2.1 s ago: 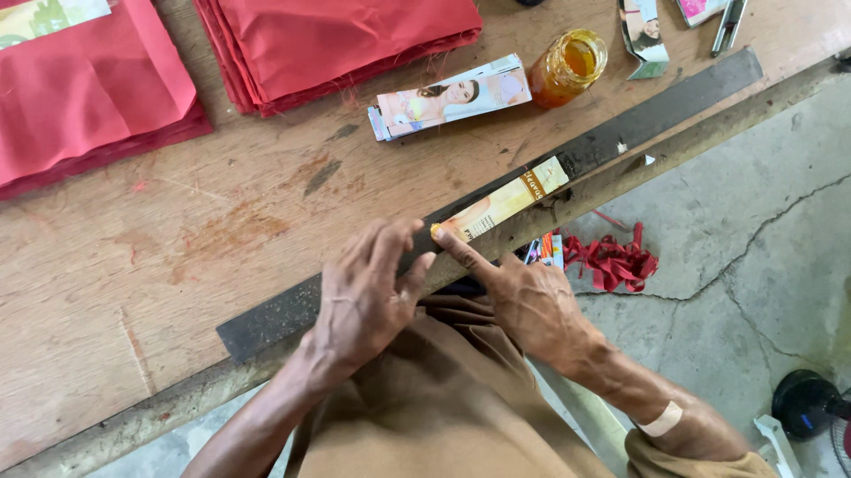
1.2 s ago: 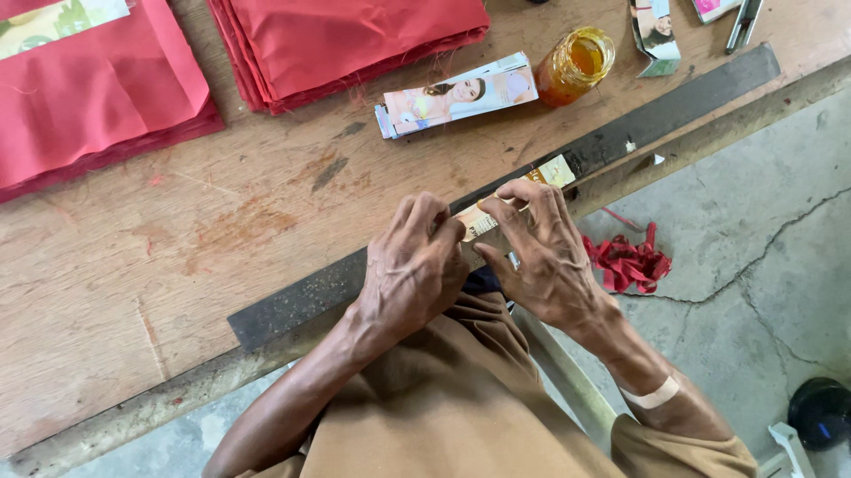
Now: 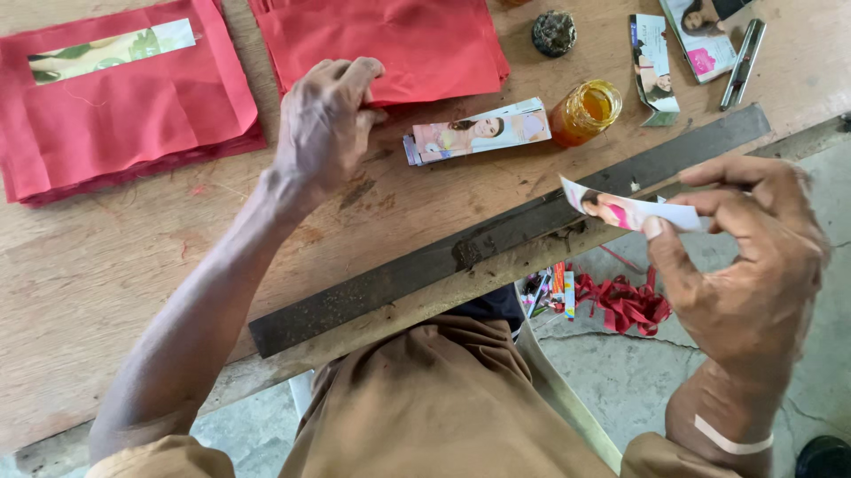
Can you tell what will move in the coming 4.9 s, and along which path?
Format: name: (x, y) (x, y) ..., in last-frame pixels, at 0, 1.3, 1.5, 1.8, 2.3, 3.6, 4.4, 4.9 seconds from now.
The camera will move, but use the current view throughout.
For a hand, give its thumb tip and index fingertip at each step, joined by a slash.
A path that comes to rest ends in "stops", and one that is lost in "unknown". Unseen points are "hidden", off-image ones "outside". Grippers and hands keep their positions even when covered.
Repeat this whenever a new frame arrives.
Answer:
printed paper strip (woman in pink top): (625, 212) (530, 199) (506, 205) (459, 237) (369, 270) (371, 227) (330, 227) (331, 225)
red fabric piece: (386, 37) (341, 254) (343, 252) (346, 260) stops
left hand: (367, 98)/(377, 71) (337, 358)/(331, 311) (336, 386)/(325, 308) (307, 285)/(294, 257) (287, 283)/(310, 277) (297, 262)/(300, 257) (284, 261)/(272, 262) (288, 259)/(273, 259)
right hand: (658, 218)/(678, 215) (543, 208)/(546, 185) (541, 210)/(544, 197) (494, 247)/(493, 226) (442, 244)/(435, 226) (468, 215)/(461, 197) (389, 213)/(397, 202) (388, 211)/(395, 199)

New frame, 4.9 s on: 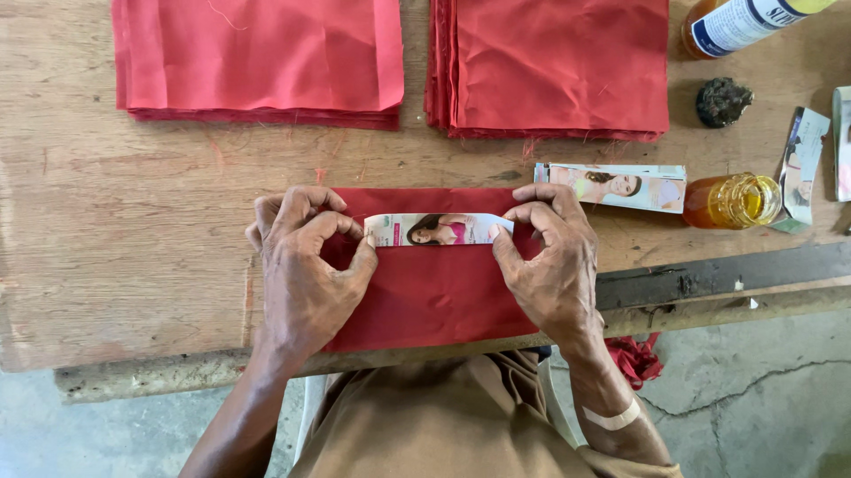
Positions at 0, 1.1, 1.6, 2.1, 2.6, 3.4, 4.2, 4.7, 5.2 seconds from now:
left hand: (372, 245)/(358, 242) (289, 220)/(254, 192) (286, 218)/(245, 190) (375, 221)/(284, 172) (376, 228)/(292, 162) (370, 232)/(286, 164) (418, 275)/(374, 208) (391, 281)/(358, 214) (341, 227)/(338, 209)
right hand: (496, 230)/(508, 221) (607, 205)/(645, 177) (605, 220)/(655, 195) (556, 236)/(604, 200) (545, 252)/(601, 201) (467, 279)/(507, 208) (501, 273)/(537, 207) (425, 271)/(449, 202) (504, 251)/(574, 165)

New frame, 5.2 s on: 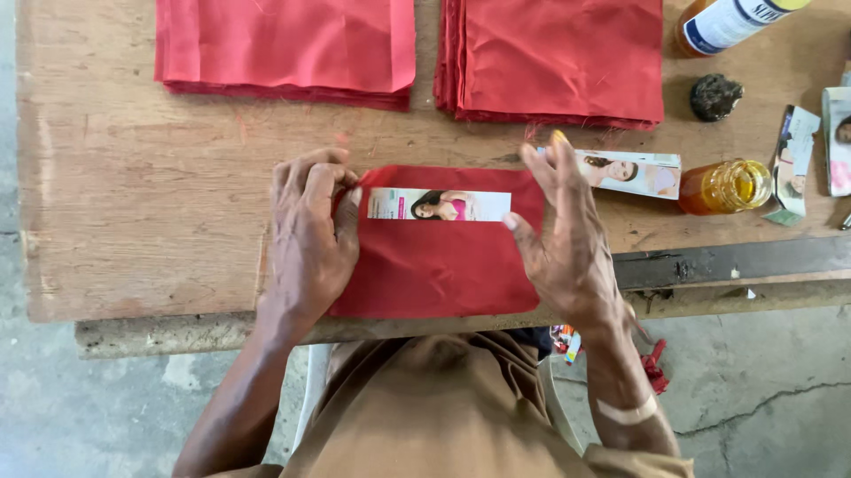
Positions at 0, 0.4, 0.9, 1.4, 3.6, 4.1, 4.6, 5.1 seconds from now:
printed paper strip (woman in pink top): (439, 204) (424, 198) (398, 187) hidden outside stops
red fabric piece: (436, 242) (433, 272) (381, 216) (441, 228) outside stops
left hand: (354, 197)/(351, 180) (400, 227)/(340, 149) (310, 186)/(191, 98) (441, 276)/(373, 87) outside (468, 102)/(489, 108) (552, 125)/(573, 124) (566, 141)/(561, 142)
right hand: (502, 221)/(562, 135) (420, 228)/(377, 108) (479, 180)/(487, 48) (514, 205)/(530, 91) (446, 7)/outside (640, 127)/(679, 70) (693, 198)/(755, 151) (728, 253)/(782, 192)

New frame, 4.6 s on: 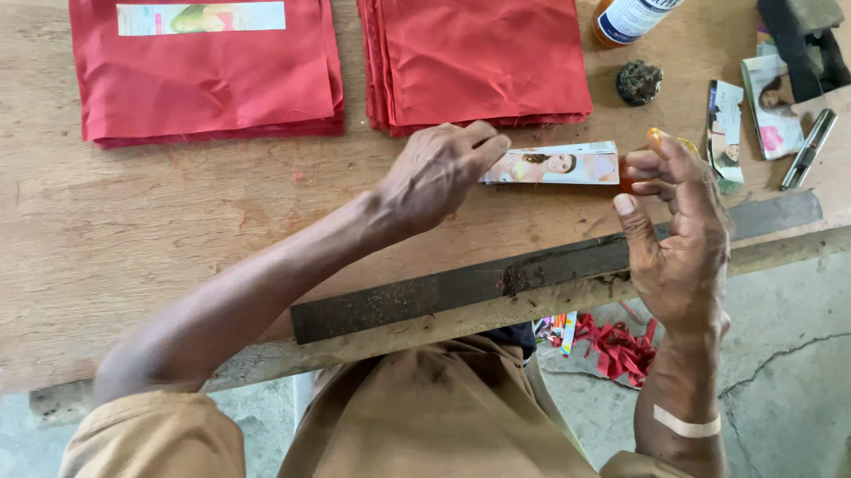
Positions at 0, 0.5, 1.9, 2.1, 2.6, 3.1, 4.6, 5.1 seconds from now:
printed paper strip (woman portrait, purple band): (552, 165) (555, 172) (599, 119) (590, 120) (595, 254) (582, 266) (563, 258) (561, 259)
left hand: (481, 144)/(500, 140) (500, 156)/(497, 157) (506, 160)/(533, 155) (505, 159)/(556, 149) (549, 258)/(580, 244) (539, 267)/(567, 255) (476, 303)/(488, 227) (473, 302)/(485, 234)
right hand: (615, 194)/(657, 142) (669, 241)/(705, 174) (665, 220)/(689, 169) (709, 217)/(741, 174) (715, 282)/(840, 239) (598, 333)/(637, 262) (533, 340)/(571, 261) (548, 335)/(585, 263)

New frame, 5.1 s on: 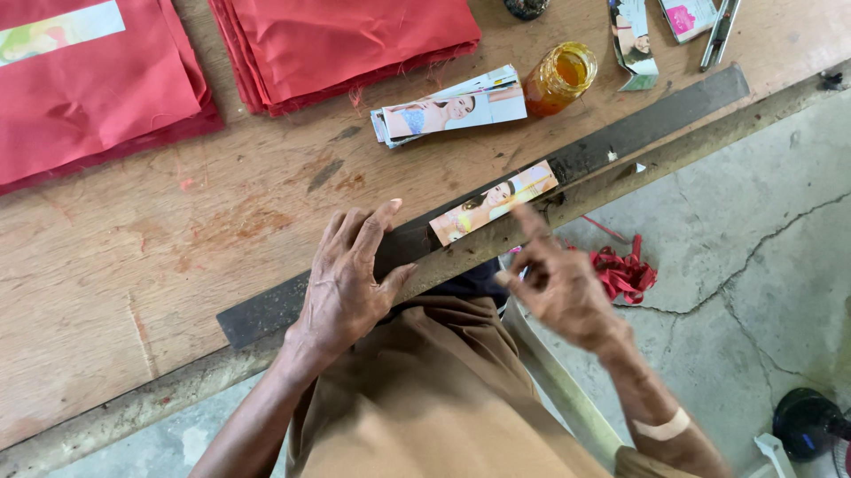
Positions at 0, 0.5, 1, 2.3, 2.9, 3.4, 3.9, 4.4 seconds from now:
left hand: (408, 271)/(395, 199) (413, 275)/(398, 205) (414, 271)/(397, 203) (430, 268)/(407, 200) (444, 256)/(431, 202) (450, 254)/(451, 227) (450, 250)/(456, 225) (443, 243)/(450, 223)
right hand: (499, 283)/(518, 201) (538, 254)/(560, 164) (498, 277)/(501, 192) (535, 255)/(510, 188) (539, 264)/(493, 205) (557, 242)/(563, 178) (507, 257)/(527, 182) (485, 255)/(498, 196)

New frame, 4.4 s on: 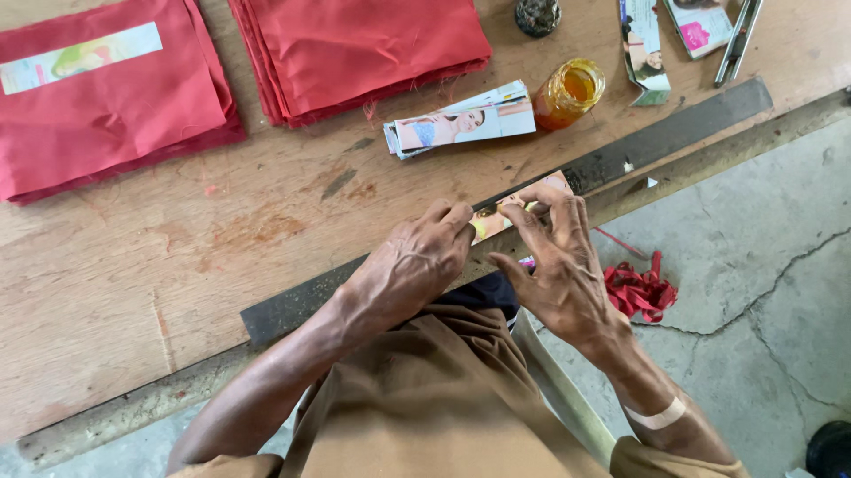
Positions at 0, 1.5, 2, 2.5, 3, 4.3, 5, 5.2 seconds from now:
printed paper strip (woman portrait, purple band): (516, 207) (514, 204) (642, 173) (631, 147) (578, 147) (379, 215) (284, 206) (281, 206)
red fabric piece: (371, 40) (371, 40) (371, 40) (356, 4) (313, 158) (275, 235) stops
left hand: (450, 249)/(458, 230) (468, 235)/(495, 197) (341, 93)/(358, 63) (330, 50)/(332, 44) (303, 223)/(323, 213) (303, 275)/(305, 266) (229, 248)/(220, 250) (229, 241)/(220, 246)
right hand: (491, 261)/(504, 204) (500, 225)/(506, 207) (684, 186)/(689, 165) (663, 151)/(678, 142) (603, 157)/(601, 140) (452, 183)/(438, 168) (339, 178)/(346, 170) (332, 180)/(342, 169)

